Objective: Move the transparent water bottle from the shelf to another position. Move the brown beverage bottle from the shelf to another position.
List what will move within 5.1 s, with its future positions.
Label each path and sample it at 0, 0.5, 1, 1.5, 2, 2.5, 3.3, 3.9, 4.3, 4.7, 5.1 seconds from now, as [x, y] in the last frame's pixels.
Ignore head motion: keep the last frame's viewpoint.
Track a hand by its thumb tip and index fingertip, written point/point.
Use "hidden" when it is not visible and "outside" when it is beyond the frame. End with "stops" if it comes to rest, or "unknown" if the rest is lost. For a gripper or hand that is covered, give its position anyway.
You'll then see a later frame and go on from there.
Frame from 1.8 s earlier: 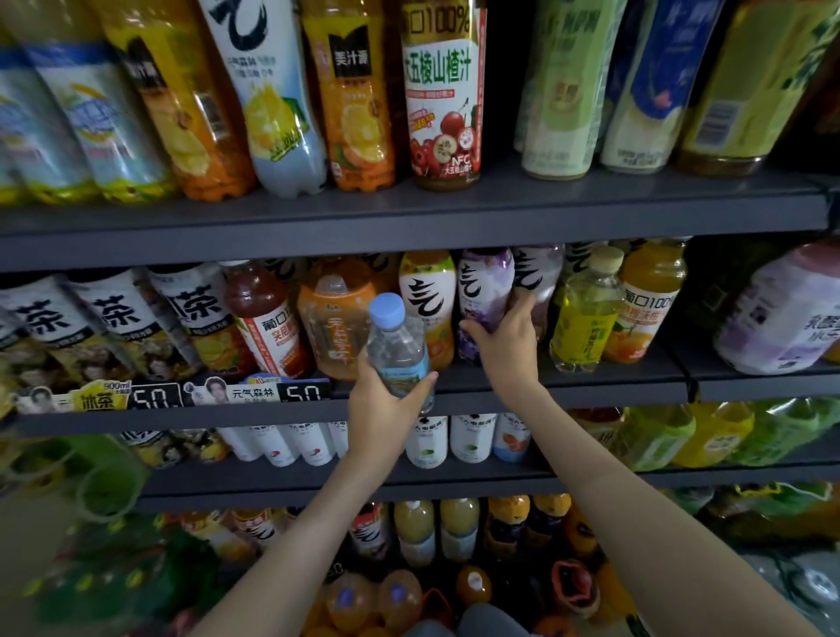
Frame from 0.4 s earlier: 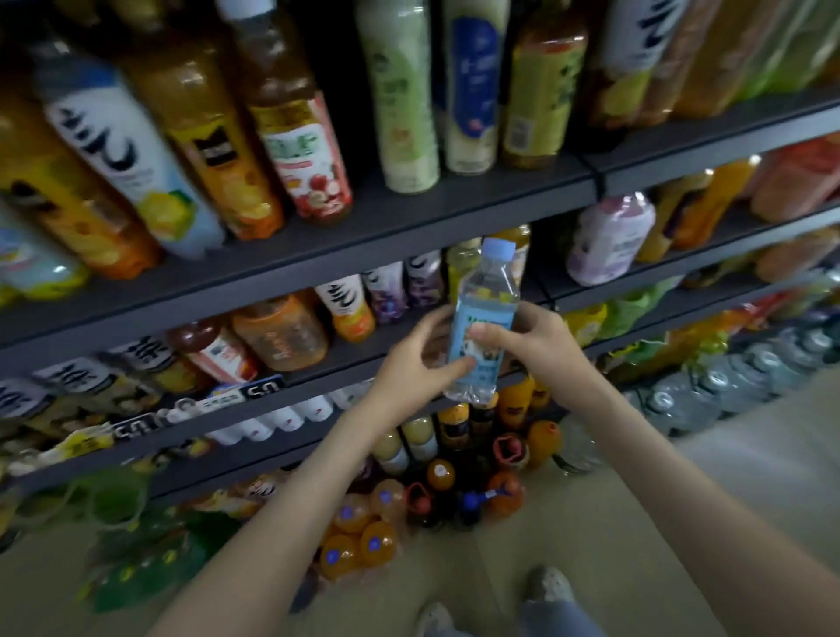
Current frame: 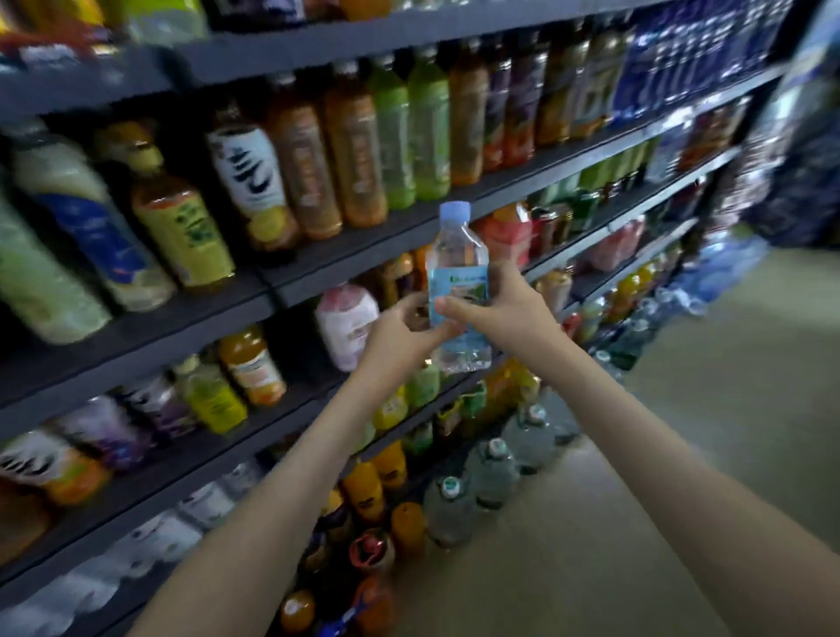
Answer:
clear water bottle with blue cap: [458, 289] [704, 81] outside outside outside outside outside hidden hidden hidden hidden
brown drink bottle with white label and black cap: hidden hidden outside outside outside outside outside [736, 94] [745, 180] [709, 281] [483, 361]
left hand: [462, 323]/[451, 301] [707, 114]/[692, 83] [795, 9]/outside outside outside outside outside [753, 74]/[718, 65] [757, 171]/[721, 153] [710, 278]/[664, 268] [505, 373]/[451, 372]
right hand: [433, 296]/[467, 273] [684, 85]/[703, 75] outside outside outside outside outside [769, 93]/[735, 84] [781, 182]/[714, 156] [743, 291]/[671, 252] [504, 383]/[449, 364]

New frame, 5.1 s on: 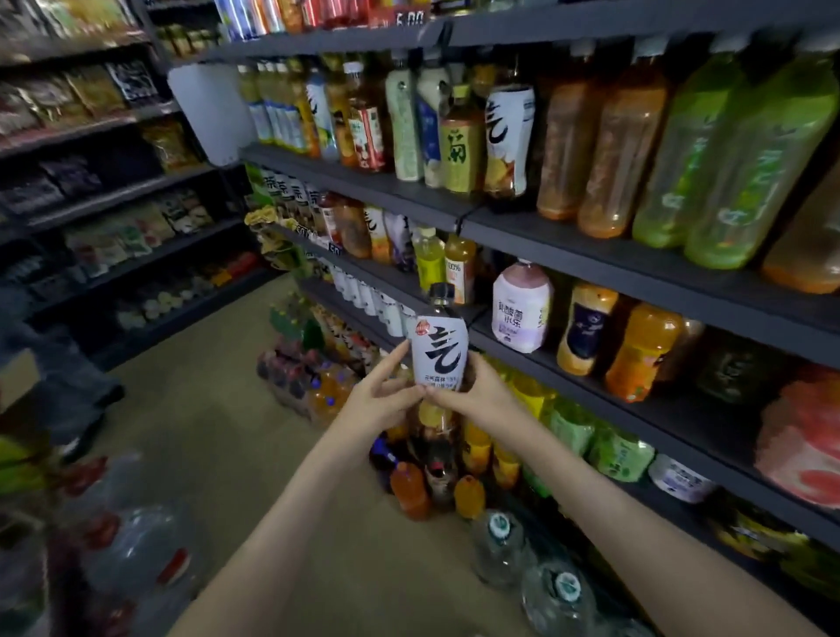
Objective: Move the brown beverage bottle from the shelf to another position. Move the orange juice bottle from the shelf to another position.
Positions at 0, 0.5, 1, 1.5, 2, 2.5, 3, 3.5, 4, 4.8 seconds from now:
brown drink bottle with white label and black cap: [438, 368] [419, 300] [459, 302] [463, 301] [463, 288] [469, 263] [459, 261] stops
100% orange juice bottle with white cap: [461, 267] [461, 267] [461, 266] [481, 255] [441, 269] [402, 263] [381, 253] [385, 181] [382, 80] outside
left hand: [427, 387]/[409, 338] [398, 307]/[408, 282] [429, 286]/[436, 253] [466, 256]/[447, 230] [427, 276]/[422, 249] [391, 262]/[391, 234] [367, 237]/[376, 212] [340, 190]/[371, 139] [345, 115]/[372, 20] outside
right hand: [421, 391]/[443, 352] [400, 316]/[434, 301] [436, 312]/[474, 300] [446, 310]/[475, 296] [444, 299]/[476, 286] [454, 273]/[487, 257] [352, 254]/[382, 233] [346, 185]/[379, 168] [340, 81]/[368, 49] outside

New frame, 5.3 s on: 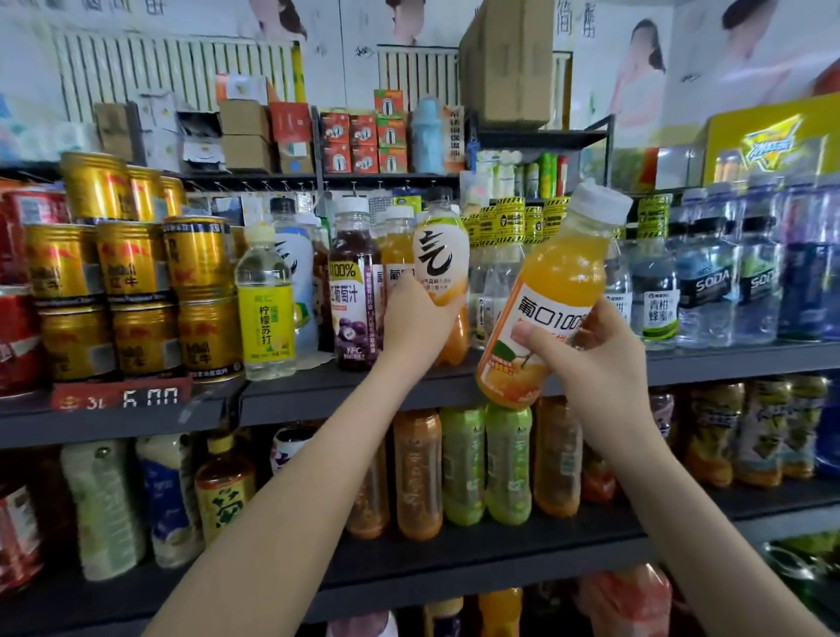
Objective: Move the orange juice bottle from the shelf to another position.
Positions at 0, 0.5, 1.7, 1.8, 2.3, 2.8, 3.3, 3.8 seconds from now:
100% orange juice bottle with white cap: [547, 299] [500, 289] [388, 325] [388, 325] hidden hidden hidden hidden
orange sparkling drink bottle with black cap: [442, 276] [399, 266] [261, 548] [225, 624] outside outside outside outside
left hand: [464, 291]/[427, 279] [433, 284]/[407, 262] [284, 573]/[248, 526] outside/[215, 596] outside outside outside outside
right hand: [517, 328]/[543, 299] [477, 314]/[493, 286] [211, 603]/[256, 522] outside/[210, 592] outside outside outside outside

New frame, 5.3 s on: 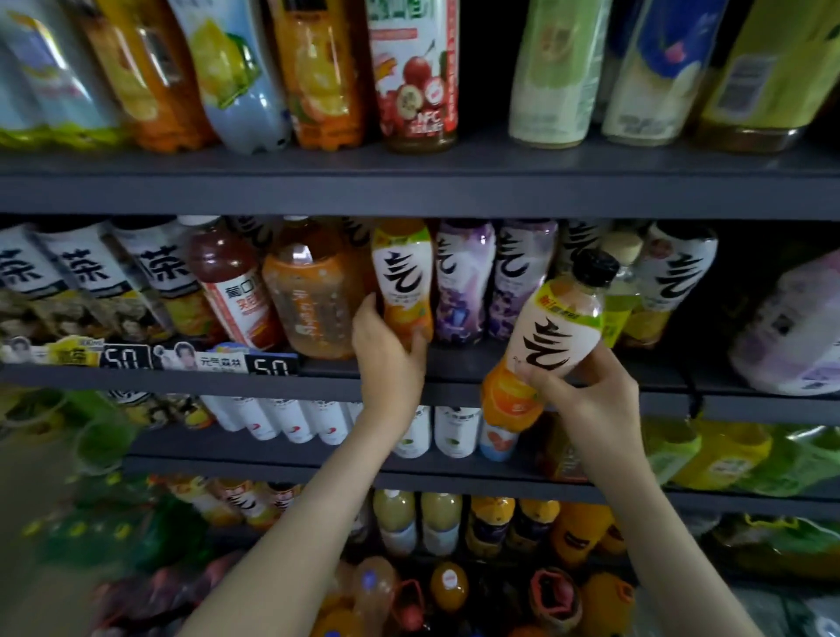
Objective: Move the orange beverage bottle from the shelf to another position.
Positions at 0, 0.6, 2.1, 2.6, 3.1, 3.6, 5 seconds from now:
orange sparkling drink bottle with black cap: [549, 341] [544, 338] [430, 331] [347, 300] [336, 284] [335, 291] [335, 291]
orange sparkling drink bottle with black cap: [403, 280] [386, 274] [406, 287] stops
large orange-labelled tea bottle: [315, 292] [315, 292] [307, 285] [147, 324] [126, 372] [170, 409] hidden
left hand: [419, 327]/[372, 293] [406, 312]/[370, 291] [353, 304]/[258, 270] [189, 339]/[78, 304] [159, 381]/[68, 343] [198, 406]/[144, 374] unknown
right hand: [519, 370]/[543, 337] [507, 360]/[540, 334] [395, 356]/[435, 323] [321, 312]/[371, 284] [321, 319]/[374, 283] [247, 349]/[279, 328] unknown

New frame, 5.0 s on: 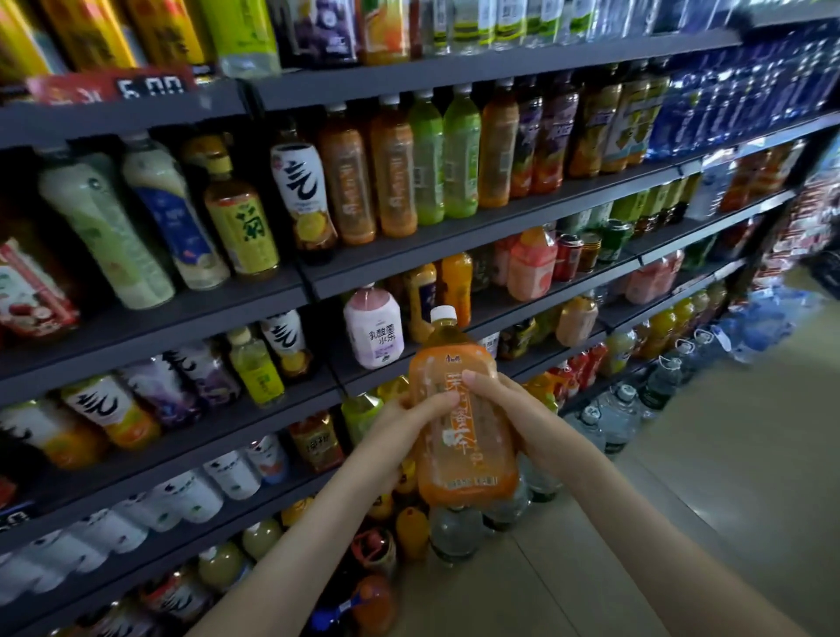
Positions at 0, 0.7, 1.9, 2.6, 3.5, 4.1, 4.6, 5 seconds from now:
large orange-labelled tea bottle: [461, 414] [568, 300] [494, 287] [481, 273] [524, 269] hidden hidden hidden
Minute Maid orange bottle with yellow cap: [455, 286] [455, 286] [459, 317] [476, 307] [487, 334] [6, 399] outside outside
left hand: [470, 397]/[454, 392] [578, 305]/[547, 291] [482, 325]/[459, 318] [493, 317]/[481, 306] [490, 357]/[475, 347] outside outside outside
right hand: [458, 375]/[456, 376] [545, 292]/[575, 282] [474, 295]/[500, 266] [473, 288]/[479, 290] [476, 340]/[473, 331] outside outside outside

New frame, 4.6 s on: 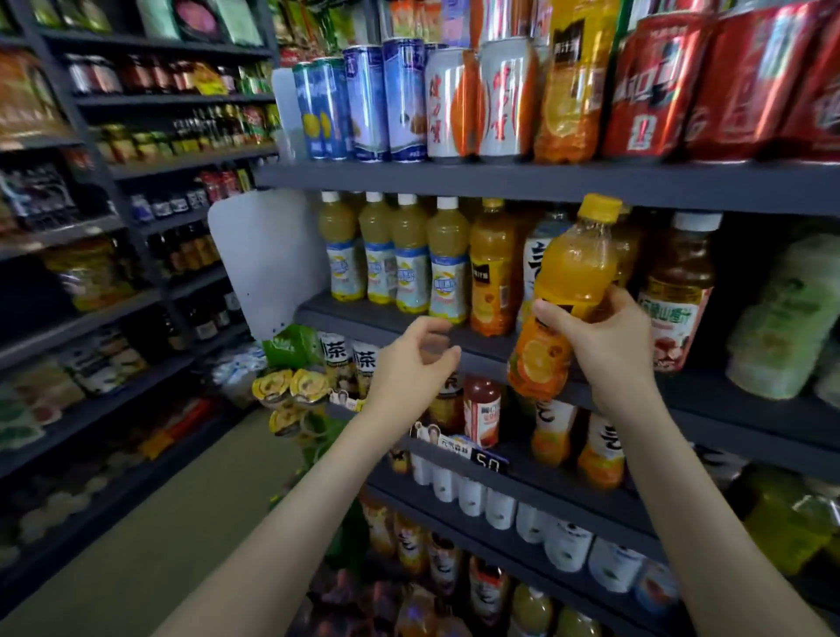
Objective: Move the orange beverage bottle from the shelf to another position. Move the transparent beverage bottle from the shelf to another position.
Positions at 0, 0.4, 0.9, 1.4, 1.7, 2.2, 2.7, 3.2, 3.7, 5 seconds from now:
Minute Maid orange bottle with yellow cap: [563, 299] [611, 305] [619, 305] [546, 283] [549, 278] stops
pale blue lemon sparkling drink bottle: [542, 256] [542, 256] [541, 274] [439, 279] [425, 297] [428, 361] [484, 473] [543, 520] [536, 479] [515, 428]
red juice bottle with white cap: [482, 410] [482, 410] [482, 410] [482, 410] [482, 410] [482, 410] [482, 410] [482, 410] [482, 410] [439, 412]
left hand: [458, 342]/[453, 322] [536, 307]/[517, 278] [553, 308]/[530, 277] [452, 313]/[441, 279] [437, 328]/[429, 294] [427, 399]/[435, 369] [488, 507]/[497, 476] [526, 533]/[527, 503] [432, 425]/[424, 409] [455, 431]/[433, 395]
right hand: [533, 298]/[565, 280] [576, 314]/[617, 294] [585, 312]/[636, 296] [517, 288]/[573, 271] [517, 319]/[570, 299] [443, 364]/[469, 352] [469, 476]/[478, 467] [524, 517]/[531, 507] [529, 470]/[534, 474] [492, 436]/[533, 418]

